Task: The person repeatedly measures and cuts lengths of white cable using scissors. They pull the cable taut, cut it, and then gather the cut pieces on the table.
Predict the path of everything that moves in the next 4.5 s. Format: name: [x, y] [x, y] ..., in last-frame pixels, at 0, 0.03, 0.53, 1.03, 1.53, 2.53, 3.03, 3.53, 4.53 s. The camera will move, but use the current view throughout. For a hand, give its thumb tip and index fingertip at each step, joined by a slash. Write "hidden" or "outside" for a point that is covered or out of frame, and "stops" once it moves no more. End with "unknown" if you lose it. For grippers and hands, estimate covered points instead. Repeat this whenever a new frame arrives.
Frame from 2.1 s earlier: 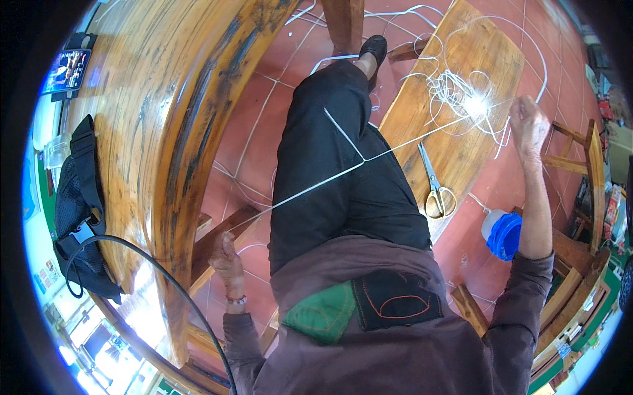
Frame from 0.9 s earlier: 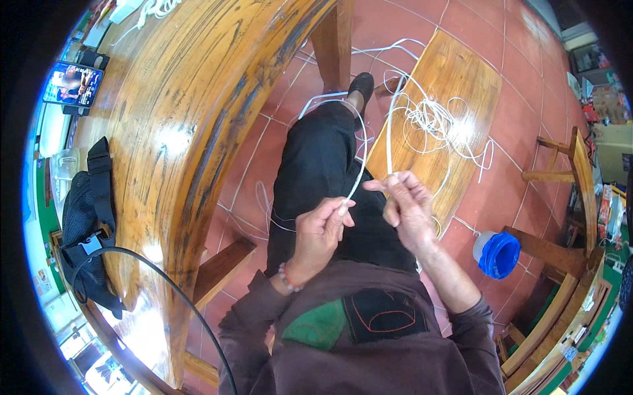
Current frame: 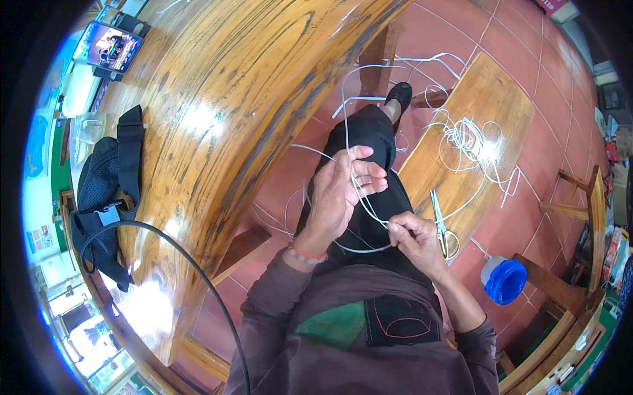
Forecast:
tangled white cable strands: [460, 140] [458, 139] [460, 141] [465, 140] [476, 140] [471, 139] [467, 145] [473, 143] [462, 137]
left hand: [342, 156]/[368, 152] [338, 154]/[365, 150] [332, 148]/[360, 144] [364, 165]/[379, 178] [391, 182]/[404, 173] [391, 178]/[397, 182] [378, 170]/[382, 175] [380, 172]/[384, 175] [390, 183]/[399, 187]
right hand: [390, 226]/[388, 228] [392, 228]/[390, 231] [413, 239]/[410, 247] [436, 217]/[437, 212] [412, 175]/[404, 174] [407, 186]/[406, 181] [446, 216]/[447, 211] [444, 250]/[451, 236] [431, 232]/[447, 215]

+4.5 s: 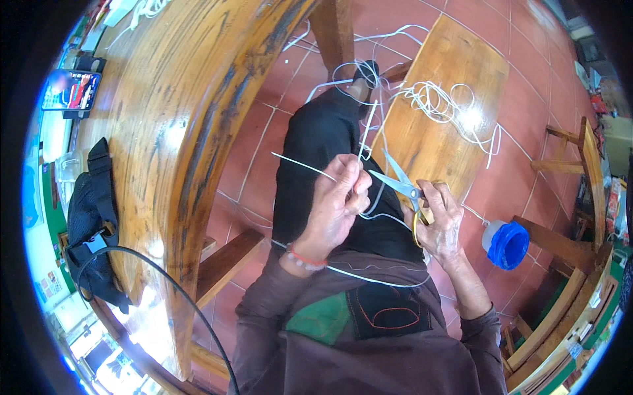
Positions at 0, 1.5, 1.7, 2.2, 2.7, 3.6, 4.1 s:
gold-handled scissors: [412, 196] [452, 211] [471, 200] [511, 188] [503, 189] [441, 201] [441, 201]
tangled white cable strands: [420, 101] [427, 108] [431, 106] [430, 104] [417, 105] [452, 103] [461, 103]
left hand: [350, 164]/[361, 165] [359, 176]/[364, 178] [397, 207]/[395, 204] [393, 200]/[392, 213] [298, 150]/[310, 170] [238, 195]/[273, 199] [234, 168]/[254, 180]
right hand: [411, 208]/[423, 187] [425, 238]/[431, 220] [443, 219]/[451, 203] [489, 200]/[493, 183] [485, 190]/[492, 181] [440, 160]/[449, 148] [462, 120]/[459, 124]

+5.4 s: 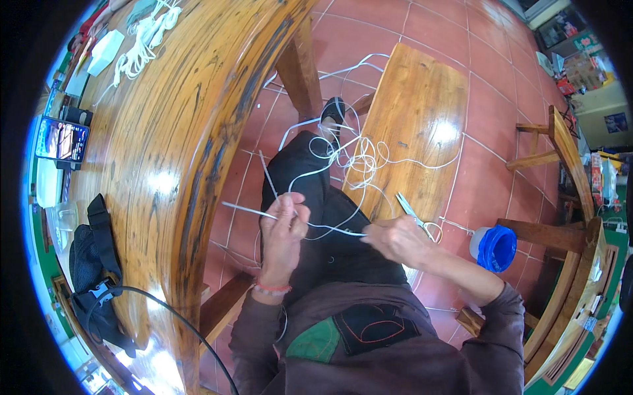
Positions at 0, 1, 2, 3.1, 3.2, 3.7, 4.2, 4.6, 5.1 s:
tangled white cable strands: [356, 163] [304, 185] [330, 188] [343, 188] [343, 187] [335, 181] [359, 181] [358, 183] [326, 181]
left hand: [285, 199]/[301, 199] [258, 210]/[270, 213] [269, 208]/[281, 213] [308, 212]/[335, 221] [295, 211]/[318, 225] [240, 223]/[258, 242] [233, 197]/[243, 210] [237, 193]/[243, 203] [237, 201]/[247, 204]
right hand: [375, 239]/[379, 236] [541, 222]/[544, 225] [538, 214]/[538, 221] [362, 249]/[356, 243] [366, 249]/[363, 244] [436, 216]/[434, 219] [494, 219]/[490, 222] [509, 211]/[510, 223] [554, 267]/[555, 277]

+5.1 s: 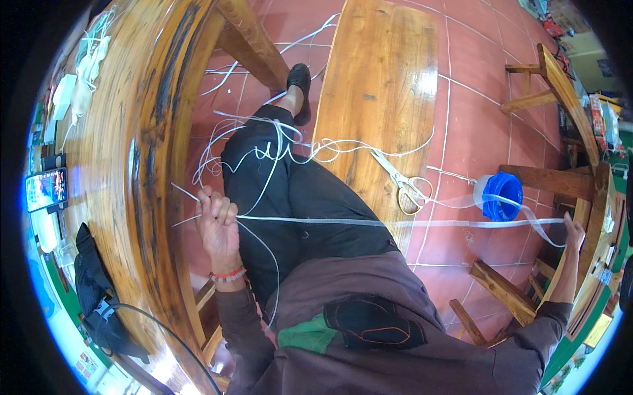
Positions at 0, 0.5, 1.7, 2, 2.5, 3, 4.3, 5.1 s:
gold-handled scissors: [402, 182] [402, 182] [409, 187] [419, 177] [522, 139] [551, 131] [437, 81] [384, 98]
tangled white cable strands: [287, 153] [287, 157] [199, 232] [262, 216] [321, 134] [349, 114] [325, 135] [317, 152]
left hand: [199, 195]/[209, 196] [188, 258]/[205, 267] [150, 272]/[181, 273] [207, 239]/[231, 245] [221, 254]/[221, 249] [212, 250]/[211, 250] [280, 146]/[288, 139] [352, 181]/[344, 146]
right hand: [563, 216]/[565, 227] [414, 156]/[415, 144] [412, 198]/[418, 182] [415, 180]/[419, 164] [525, 151]/[529, 142] [549, 129]/[553, 115] [427, 100]/[433, 76] [362, 121]/[368, 87]

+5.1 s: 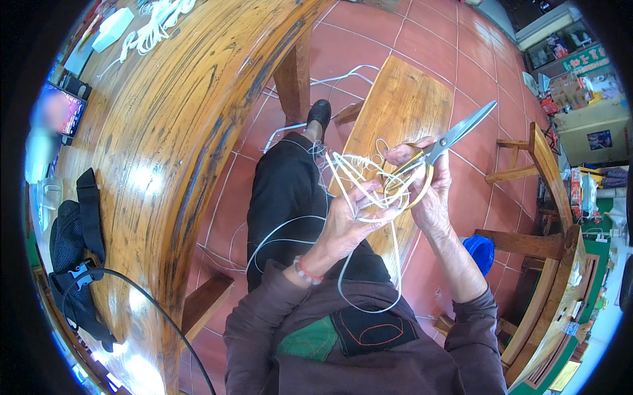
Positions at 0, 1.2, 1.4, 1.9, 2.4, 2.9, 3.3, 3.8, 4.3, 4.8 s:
gold-handled scissors: [430, 155] [228, 10] [207, 18] stops
tangled white cable strands: [366, 183] [340, 164] [325, 165] [328, 168] [349, 165] [354, 183] [358, 184] [355, 170] [366, 173] [346, 179]
left hand: [387, 212]/[380, 184] [298, 242]/[302, 252] [284, 243]/[293, 260] [286, 244]/[295, 259] [308, 214]/[333, 224] [357, 212]/[375, 215] [360, 207]/[370, 203] [332, 201]/[339, 182] [330, 198]/[343, 193] [335, 193]/[350, 190]
right hand: [414, 167]/[419, 144] [238, 8]/outside [314, 45]/[320, 43] [428, 152]/[423, 152] [442, 150]/[434, 140] [370, 257]/[369, 252] [402, 245]/[398, 246] [451, 225]/[442, 228] [458, 230]/[450, 241] [507, 272]/[504, 267]

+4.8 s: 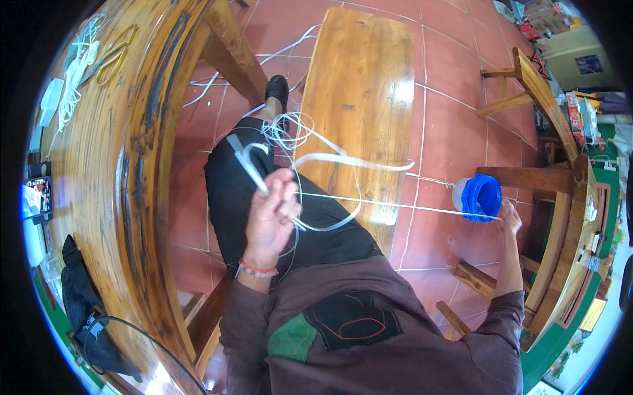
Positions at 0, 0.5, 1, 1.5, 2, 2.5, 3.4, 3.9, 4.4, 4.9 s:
tangled white cable strands: [302, 153] [302, 165] [298, 163] [290, 165] [291, 162] [292, 157] [310, 173] [307, 166] [308, 160] [313, 179]
left hand: [276, 182]/[293, 172] [307, 199]/[308, 168] [307, 194]/[310, 168] [276, 184]/[282, 161] [277, 182]/[283, 161] [294, 198]/[301, 163] [323, 209]/[333, 210] [303, 192]/[311, 189] [288, 185]/[305, 191] [326, 207]/[329, 192]
right hand: [509, 206]/[504, 201] [428, 178]/[420, 164] [360, 228]/[360, 222] [487, 186]/[485, 190] [507, 183]/[504, 193] [428, 204]/[425, 193] [362, 170]/[362, 163] [332, 235]/[329, 226] [340, 209]/[331, 200] [350, 187]/[341, 190]

